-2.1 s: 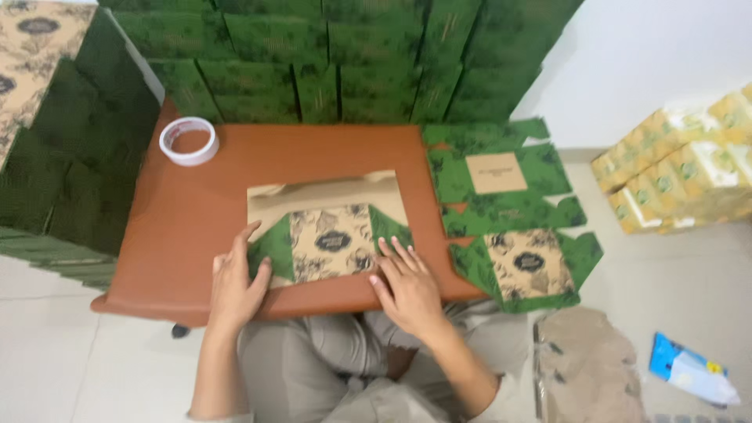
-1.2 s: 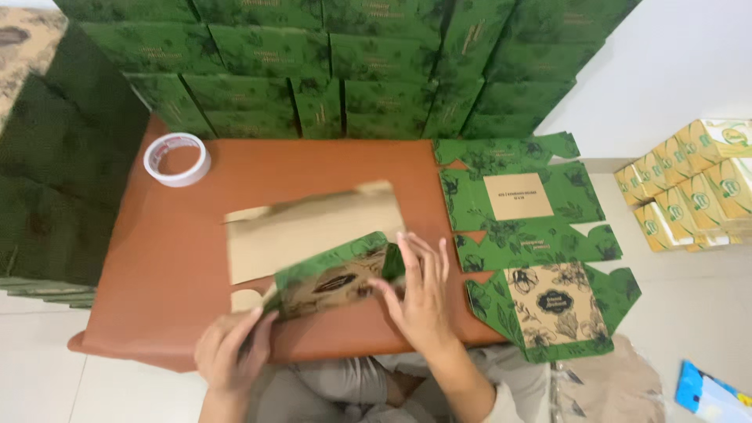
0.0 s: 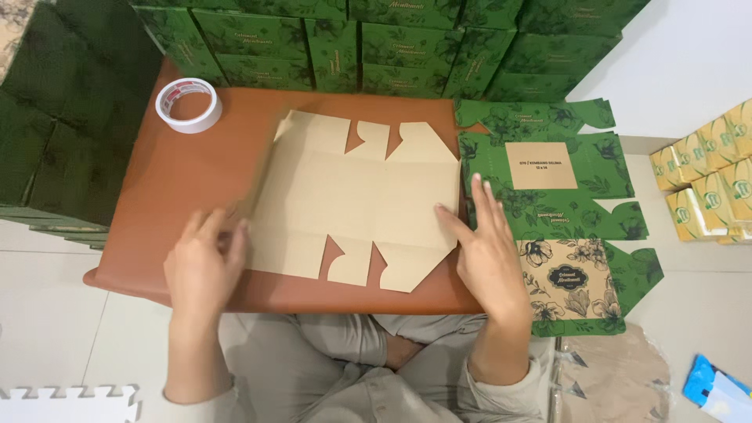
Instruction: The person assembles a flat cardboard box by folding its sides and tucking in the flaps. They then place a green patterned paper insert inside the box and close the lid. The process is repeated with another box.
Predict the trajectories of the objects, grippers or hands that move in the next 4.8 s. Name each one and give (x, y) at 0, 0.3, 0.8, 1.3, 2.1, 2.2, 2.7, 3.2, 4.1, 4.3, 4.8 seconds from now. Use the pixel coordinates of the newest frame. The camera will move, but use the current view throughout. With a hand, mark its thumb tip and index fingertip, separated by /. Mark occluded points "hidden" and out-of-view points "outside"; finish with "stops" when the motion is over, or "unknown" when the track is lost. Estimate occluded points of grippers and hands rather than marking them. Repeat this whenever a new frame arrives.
green and brown folding cardboard box: (350, 200) (343, 202) (323, 217) (332, 208) (309, 195) (292, 190) (314, 199) (326, 220) (336, 200) stops
left hand: (250, 226)/(234, 216) (222, 248)/(209, 217) (222, 315)/(224, 278) (249, 294)/(243, 268) (303, 276)/(301, 274) (316, 271)/(312, 271) (392, 285)/(388, 223) (349, 195)/(363, 143) (373, 140)/(377, 139) (388, 143)/(388, 145) (390, 140)/(386, 140)
right hand: (478, 246)/(440, 212) (480, 248)/(451, 212) (331, 285)/(310, 277) (342, 261)/(345, 216) (330, 249)/(326, 223) (348, 247)/(342, 221) (392, 246)/(395, 232) (424, 203)/(419, 188) (419, 131)/(409, 126) stops

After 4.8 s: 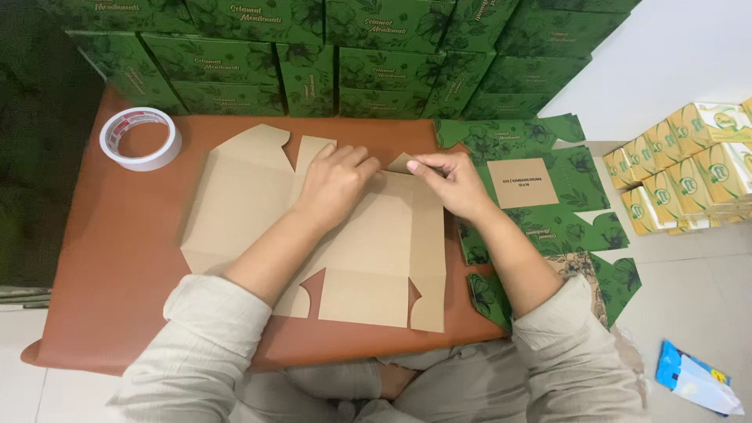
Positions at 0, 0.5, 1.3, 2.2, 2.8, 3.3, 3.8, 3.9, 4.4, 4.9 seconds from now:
green and brown folding cardboard box: (327, 233) (327, 237) (325, 236) (314, 220) (304, 190) (306, 190) (302, 194) (303, 191) (308, 189) (309, 191)
left hand: (377, 170)/(373, 170) (382, 171)/(375, 173) (386, 168)/(377, 170) (363, 154)/(358, 136) (330, 230)/(355, 214) (332, 198)/(342, 201) (346, 203)/(356, 193) (362, 202)/(368, 199) (368, 207)/(376, 217) (375, 204)/(381, 214)
right hand: (409, 166)/(401, 160) (412, 174)/(403, 174) (419, 165)/(403, 162) (439, 240)/(399, 239) (421, 192)/(416, 191) (430, 197)/(440, 194) (407, 213)/(407, 202) (399, 215)/(399, 208) (410, 194)/(411, 190) (407, 199)/(406, 194)

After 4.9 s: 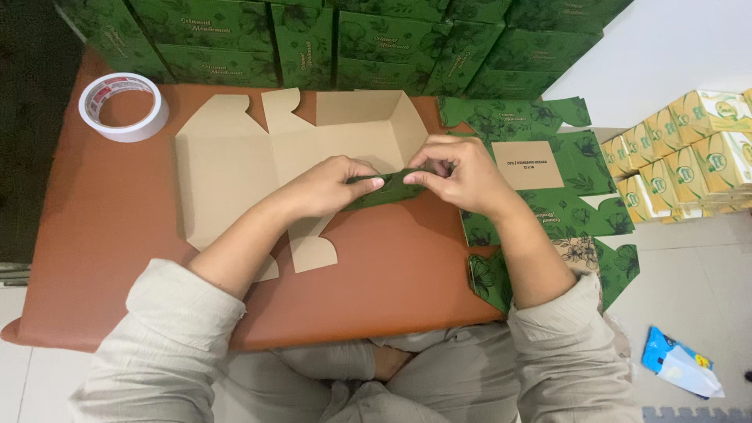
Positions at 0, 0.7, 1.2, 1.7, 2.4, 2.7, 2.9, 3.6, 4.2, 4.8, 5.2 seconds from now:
green and brown folding cardboard box: (305, 167) (305, 167) (304, 169) (307, 169) (301, 165) (301, 164) (302, 164) (292, 164) (288, 165) (287, 170) (281, 169)
left hand: (374, 182)/(380, 194) (370, 181)/(372, 197) (366, 182)/(367, 200) (362, 185)/(361, 203) (362, 178)/(381, 185) (358, 175)/(375, 181) (361, 175)/(380, 179) (354, 162)/(373, 173) (351, 180)/(360, 186) (362, 182)/(368, 189) (358, 163)/(355, 196)
right hand: (408, 177)/(408, 171) (402, 178)/(400, 172) (395, 179)/(393, 176) (391, 177)/(393, 172) (393, 177)/(399, 165) (393, 175)/(401, 163) (391, 177)/(401, 165) (390, 167)/(404, 161) (383, 179)/(396, 174) (377, 185)/(379, 182) (376, 188)/(373, 179)

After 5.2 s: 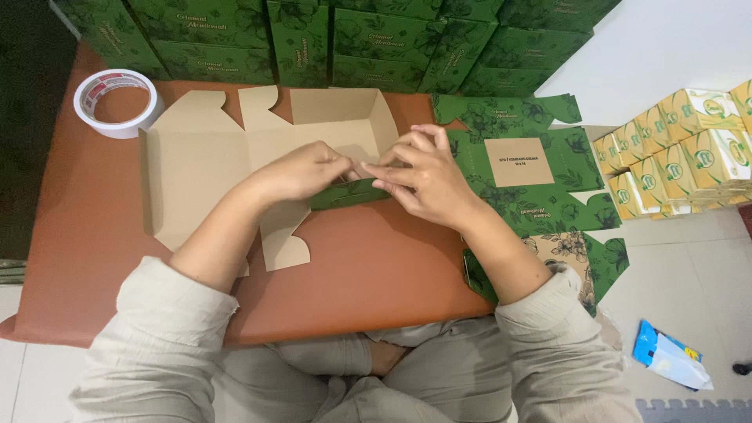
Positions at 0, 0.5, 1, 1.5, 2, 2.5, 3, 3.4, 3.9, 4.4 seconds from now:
green and brown folding cardboard box: (278, 165) (286, 166) (277, 190) (295, 182) (301, 186) (321, 190) (336, 183) stops
left hand: (354, 159)/(352, 190) (243, 282)/(228, 300) (224, 256)/(214, 250) (209, 216)/(206, 198) (202, 219)/(215, 220) (380, 292)/(363, 273) (339, 250)/(336, 248) (336, 251)/(334, 251) stops
right hand: (373, 182)/(369, 174) (374, 188)/(376, 184) (376, 182)/(373, 137) (372, 148)/(379, 130) (371, 147)/(383, 122) (401, 189)/(403, 166) (386, 240)/(379, 240) (377, 239)/(373, 240) (373, 244)/(372, 249) (371, 243)/(366, 249)

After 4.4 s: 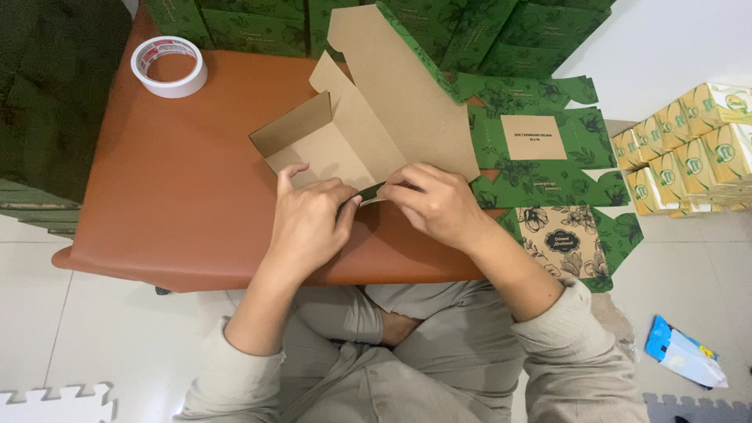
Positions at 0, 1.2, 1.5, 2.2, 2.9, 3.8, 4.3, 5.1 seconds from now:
green and brown folding cardboard box: (363, 129) (359, 129) (360, 130) (352, 129) (308, 162) (301, 153) (303, 146) (297, 144)
left hand: (356, 202)/(356, 200) (351, 199)/(359, 201) (354, 198)/(358, 205) (337, 197)/(349, 179) (328, 240)/(335, 241) (239, 205)/(234, 170) (267, 223)/(286, 212) (304, 213)/(295, 217)
right hand: (390, 190)/(386, 195) (393, 190)/(384, 194) (390, 192)/(380, 198) (366, 202)/(357, 196) (357, 253)/(355, 196) (340, 254)/(359, 230) (335, 228)/(342, 223) (329, 227)/(334, 224)

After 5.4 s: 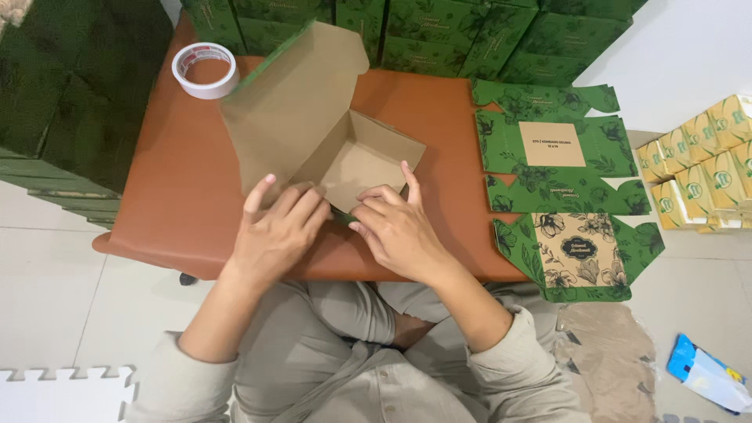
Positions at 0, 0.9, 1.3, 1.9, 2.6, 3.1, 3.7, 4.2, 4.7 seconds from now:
left hand: (321, 210)/(317, 210) (316, 194)/(306, 208) (320, 193)/(314, 208) (316, 194)/(304, 208) (303, 189)/(297, 202) (302, 194)/(300, 204) (308, 195)/(311, 208) (317, 209)/(318, 217) (327, 208)/(332, 210)
right hand: (350, 222)/(354, 219) (349, 224)/(349, 221) (350, 220)/(348, 220) (351, 218)/(346, 216) (328, 220)/(323, 209) (363, 219)/(364, 211) (357, 217)/(358, 217) (352, 219)/(355, 221) (356, 227)/(348, 220)

